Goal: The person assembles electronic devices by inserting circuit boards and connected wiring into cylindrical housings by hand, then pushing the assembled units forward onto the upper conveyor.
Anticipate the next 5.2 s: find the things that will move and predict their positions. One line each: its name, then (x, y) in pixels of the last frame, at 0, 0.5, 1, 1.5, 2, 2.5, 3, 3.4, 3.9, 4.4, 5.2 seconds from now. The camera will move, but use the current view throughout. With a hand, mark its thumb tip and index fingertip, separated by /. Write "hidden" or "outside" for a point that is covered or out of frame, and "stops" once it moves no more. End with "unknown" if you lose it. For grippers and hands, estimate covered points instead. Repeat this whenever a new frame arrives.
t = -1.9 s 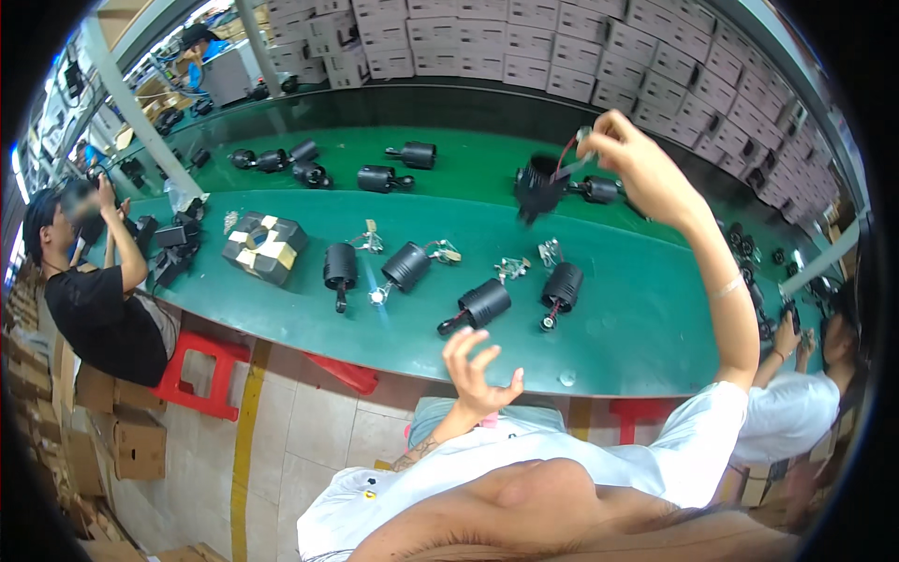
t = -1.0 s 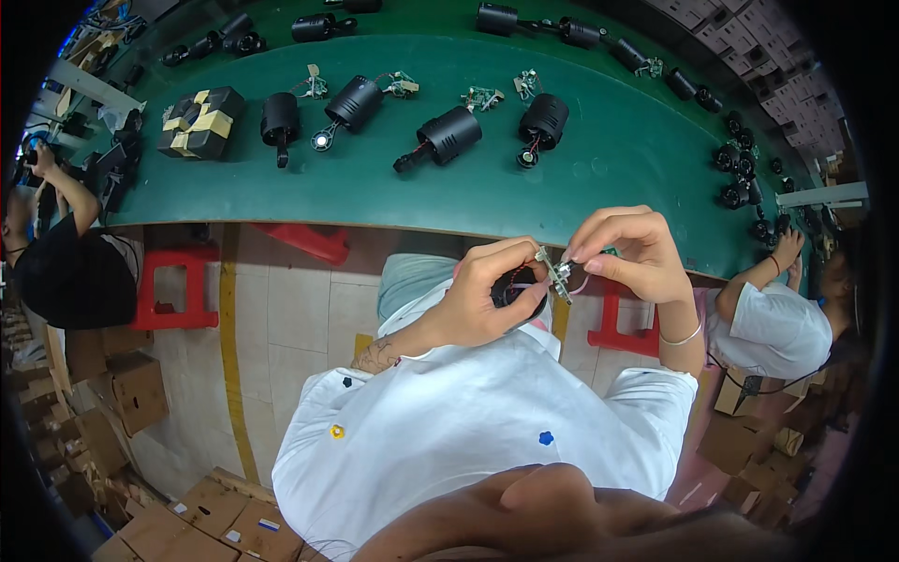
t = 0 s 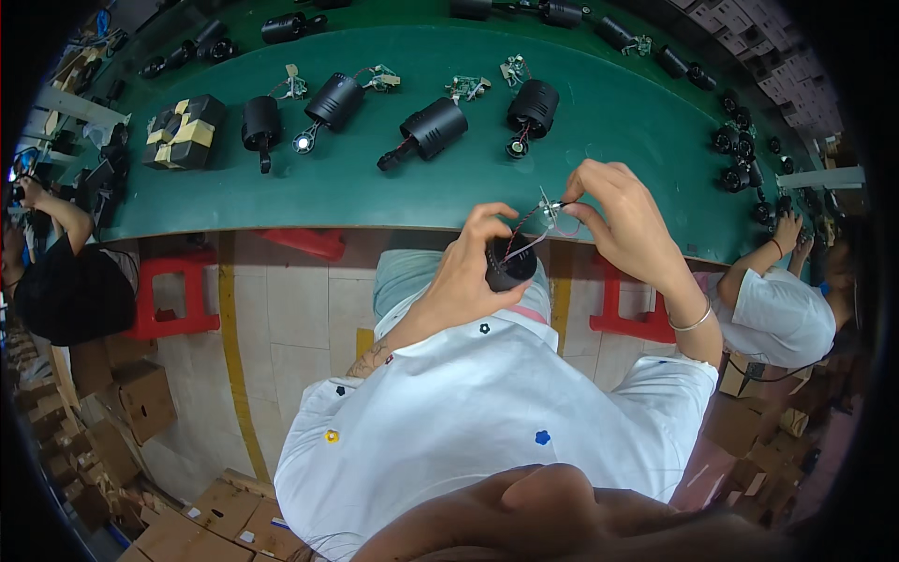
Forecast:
black cylindrical housing with wired circuit board: (510, 264) (481, 265) (469, 276) (491, 273) (479, 276) (491, 299) (493, 276) (498, 253) (497, 261) (481, 279) (496, 251)
left hand: (525, 283)/(514, 224) (506, 295)/(519, 238) (459, 297)/(499, 222) (498, 294)/(516, 234) (492, 316)/(521, 251) (499, 342)/(539, 289) (506, 310)/(528, 240) (504, 288)/(492, 204) (497, 285)/(510, 231) (474, 309)/(514, 247) (508, 287)/(509, 224)
right hand: (579, 202)/(579, 204) (561, 188)/(552, 184) (547, 232)/(542, 212) (552, 194)/(558, 200) (553, 197)/(554, 215) (500, 223)/(494, 221) (532, 218)/(528, 208) (549, 205)/(555, 199) (530, 214)/(552, 219) (543, 245)/(538, 235) (530, 242)/(533, 237)

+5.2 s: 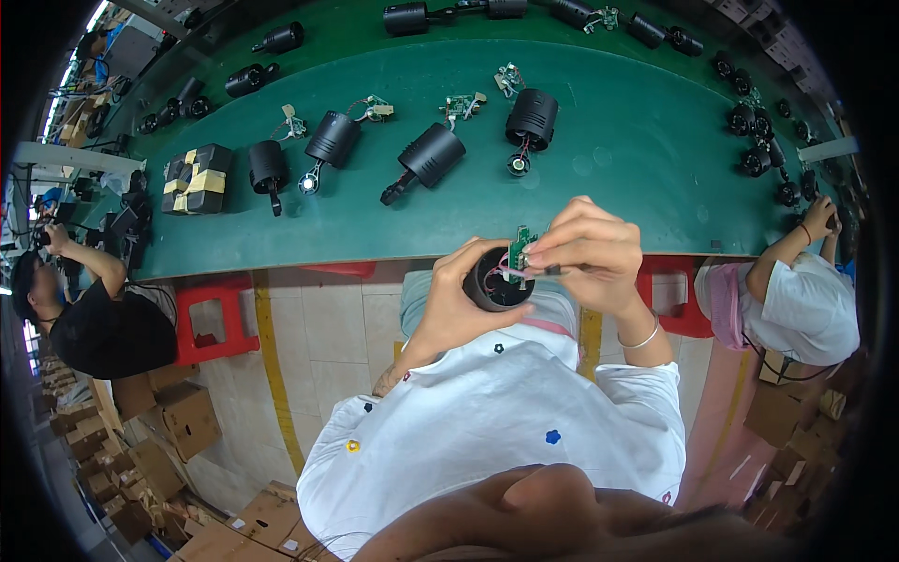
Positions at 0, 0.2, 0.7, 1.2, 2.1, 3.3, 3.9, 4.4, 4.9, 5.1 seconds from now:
black cylindrical housing with wired circuit board: (500, 281) (496, 282) (492, 285) (495, 283) (481, 280) (476, 277) (477, 278) (477, 265) (479, 264) (465, 266)
left hand: (519, 312)/(514, 251) (524, 303)/(516, 249) (515, 290)/(508, 259) (512, 288)/(508, 257) (512, 289)/(456, 204) (502, 279)/(452, 205) (504, 278)/(461, 203) (496, 269)/(477, 225) (496, 267)/(479, 230) (501, 268)/(465, 229)
right hand: (533, 271)/(532, 270) (524, 280)/(516, 282) (508, 295)/(497, 300) (505, 292)/(494, 293) (487, 297)/(478, 259) (468, 299)/(444, 252) (467, 298)/(447, 259) (493, 262)/(491, 231) (496, 265)/(491, 251) (485, 285)/(480, 270)

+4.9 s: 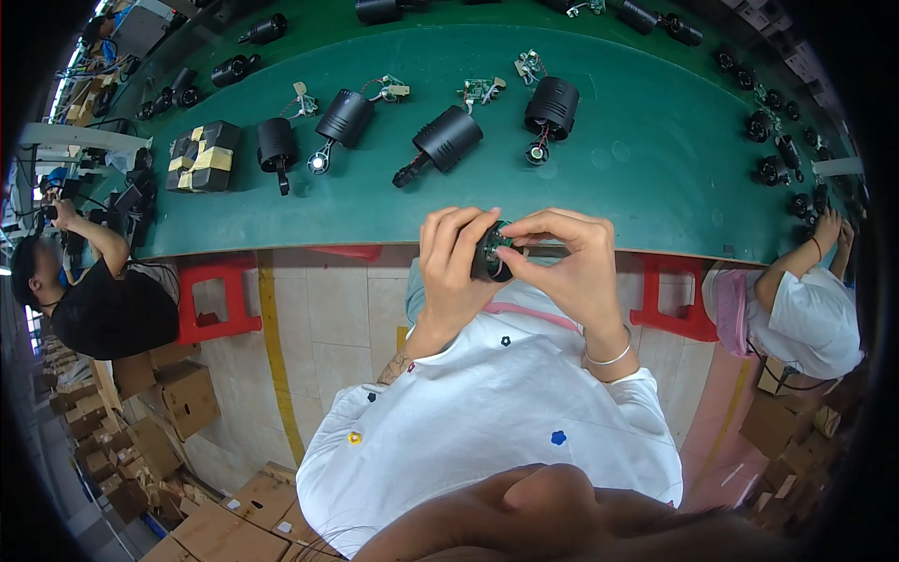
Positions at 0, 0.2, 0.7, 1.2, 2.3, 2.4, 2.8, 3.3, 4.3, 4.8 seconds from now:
black cylindrical housing with wired circuit board: (493, 253) (481, 254) (484, 271) (478, 267) (484, 264) (486, 263) (538, 205) (643, 30) outside outside
black cylindrical housing with wired circuit board: outside outside outside outside outside outside outside outside outside (476, 255)
left hand: (510, 257)/(496, 217) (515, 258)/(481, 216) (516, 261)/(480, 231) (508, 258)/(475, 227) (509, 263)/(483, 230) (510, 264)/(484, 228) (532, 277)/(505, 227) (617, 369)/(631, 350) (426, 222)/(379, 161) (500, 313)/(510, 217)
right hand: (511, 255)/(508, 239) (500, 275)/(496, 259) (478, 280)/(475, 271) (468, 278)/(476, 275) (480, 287)/(482, 212) (482, 283)/(485, 204) (535, 242)/(548, 180) (643, 37)/(647, 21) (543, 45)/(521, 1) (528, 238)/(517, 192)

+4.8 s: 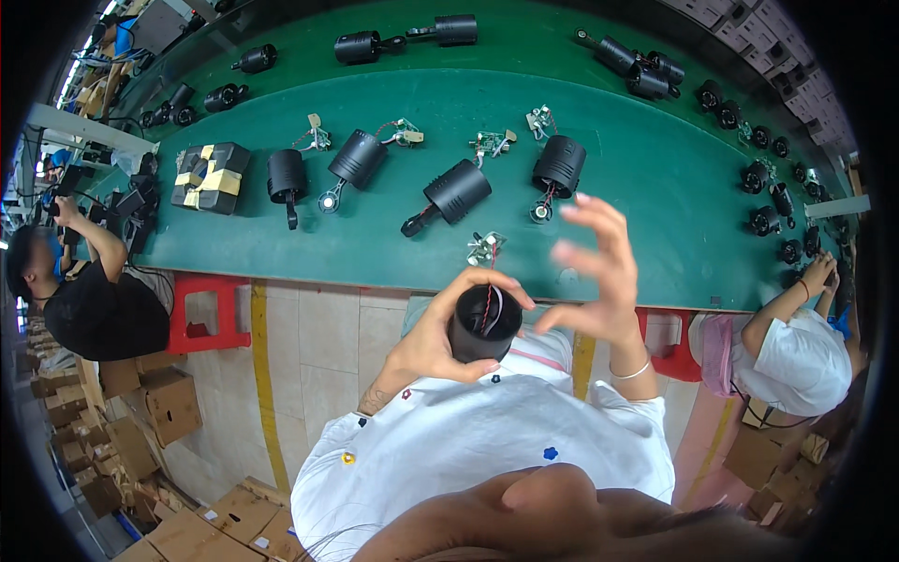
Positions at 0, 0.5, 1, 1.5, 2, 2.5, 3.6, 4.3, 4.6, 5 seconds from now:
black cylindrical housing with wired circuit board: (485, 323) (498, 359) (480, 339) (473, 340) (497, 338) (485, 326) (490, 333) (497, 329) (489, 335) (491, 327)
left hand: (498, 368)/(514, 280) (491, 388)/(525, 347) (483, 367)/(508, 324) (437, 364)/(506, 306) (495, 371)/(523, 317) (488, 364)/(501, 284) (501, 379)/(497, 291) (499, 376)/(505, 306) (500, 381)/(512, 299) (502, 379)/(498, 302)
right hand: (530, 301)/(525, 264) (519, 277)/(507, 272) (524, 277)/(527, 258) (554, 279)/(528, 212) (521, 275)/(516, 248) (528, 273)/(535, 256) (532, 293)/(544, 283) (532, 308)/(543, 298) (527, 318)/(536, 310) (519, 319)/(522, 309)

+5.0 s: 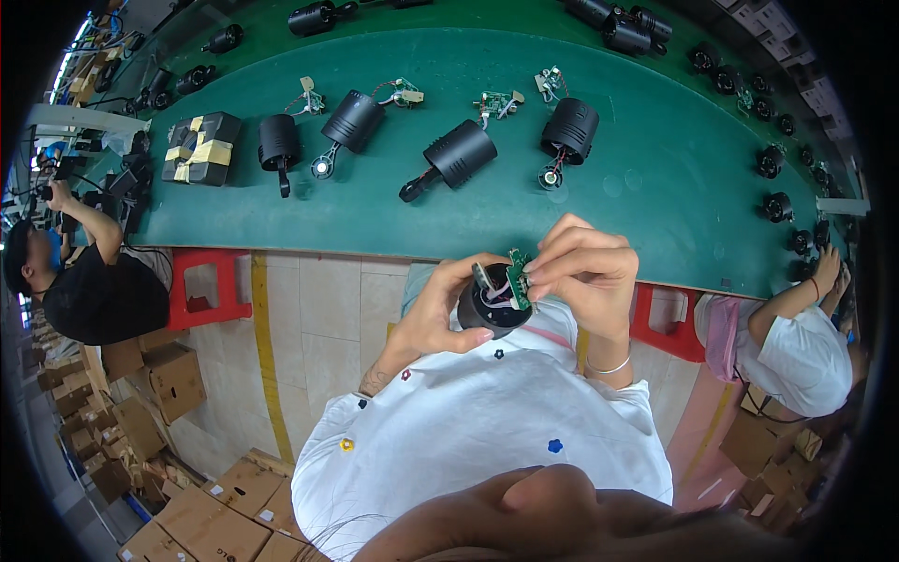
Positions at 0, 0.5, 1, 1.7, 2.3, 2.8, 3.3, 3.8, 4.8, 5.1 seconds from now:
left hand: (505, 357)/(503, 274) (515, 321)/(509, 266) (513, 307)/(508, 264) (528, 325)/(524, 282) (532, 319)/(508, 286) (526, 304)/(502, 232) (515, 301)/(505, 225) (519, 311)/(499, 235) (504, 332)/(530, 281) (517, 324)/(514, 257)
right hand: (525, 293)/(529, 284) (516, 295)/(511, 294) (507, 308)/(500, 303) (549, 268)/(564, 263) (528, 284)/(528, 288) (523, 289)/(519, 291) (515, 309)/(504, 305) (548, 271)/(558, 274) (538, 258)/(538, 234) (540, 265)/(551, 240)

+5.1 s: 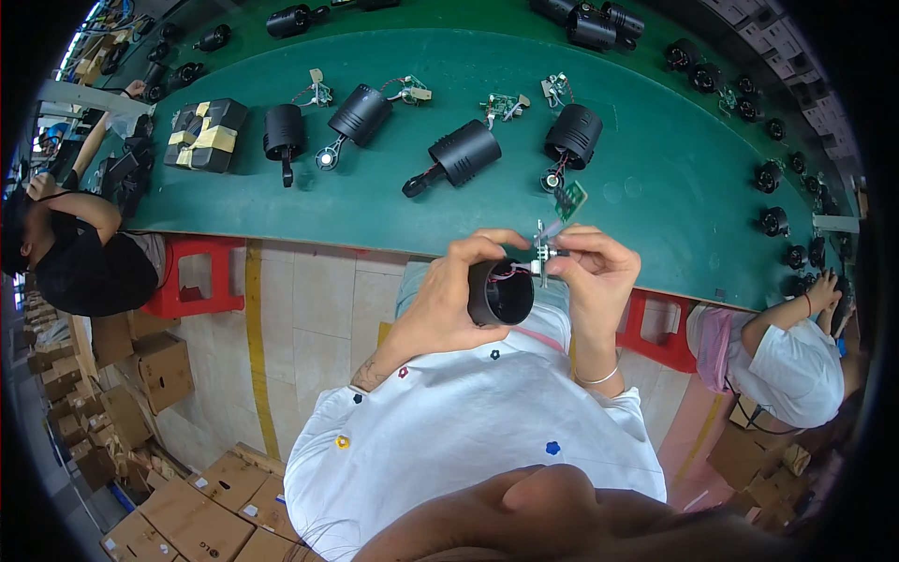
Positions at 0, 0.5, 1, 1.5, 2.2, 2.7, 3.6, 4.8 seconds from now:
black cylindrical housing with wired circuit board: (500, 292) (496, 277) (499, 285) (508, 282) (497, 275) (492, 271) (491, 267) (494, 279)
left hand: (515, 322)/(516, 255) (519, 302)/(520, 251) (519, 284)/(519, 254) (518, 288)/(524, 257) (518, 277)/(485, 198) (515, 288)/(468, 189) (519, 283)/(495, 238) (511, 267)/(494, 249)
right hand: (540, 264)/(553, 239) (532, 285)/(533, 279) (509, 299)/(503, 294) (516, 298)/(515, 294) (499, 289)/(497, 246) (495, 284)/(493, 236) (499, 271)/(504, 262) (486, 286)/(490, 279)

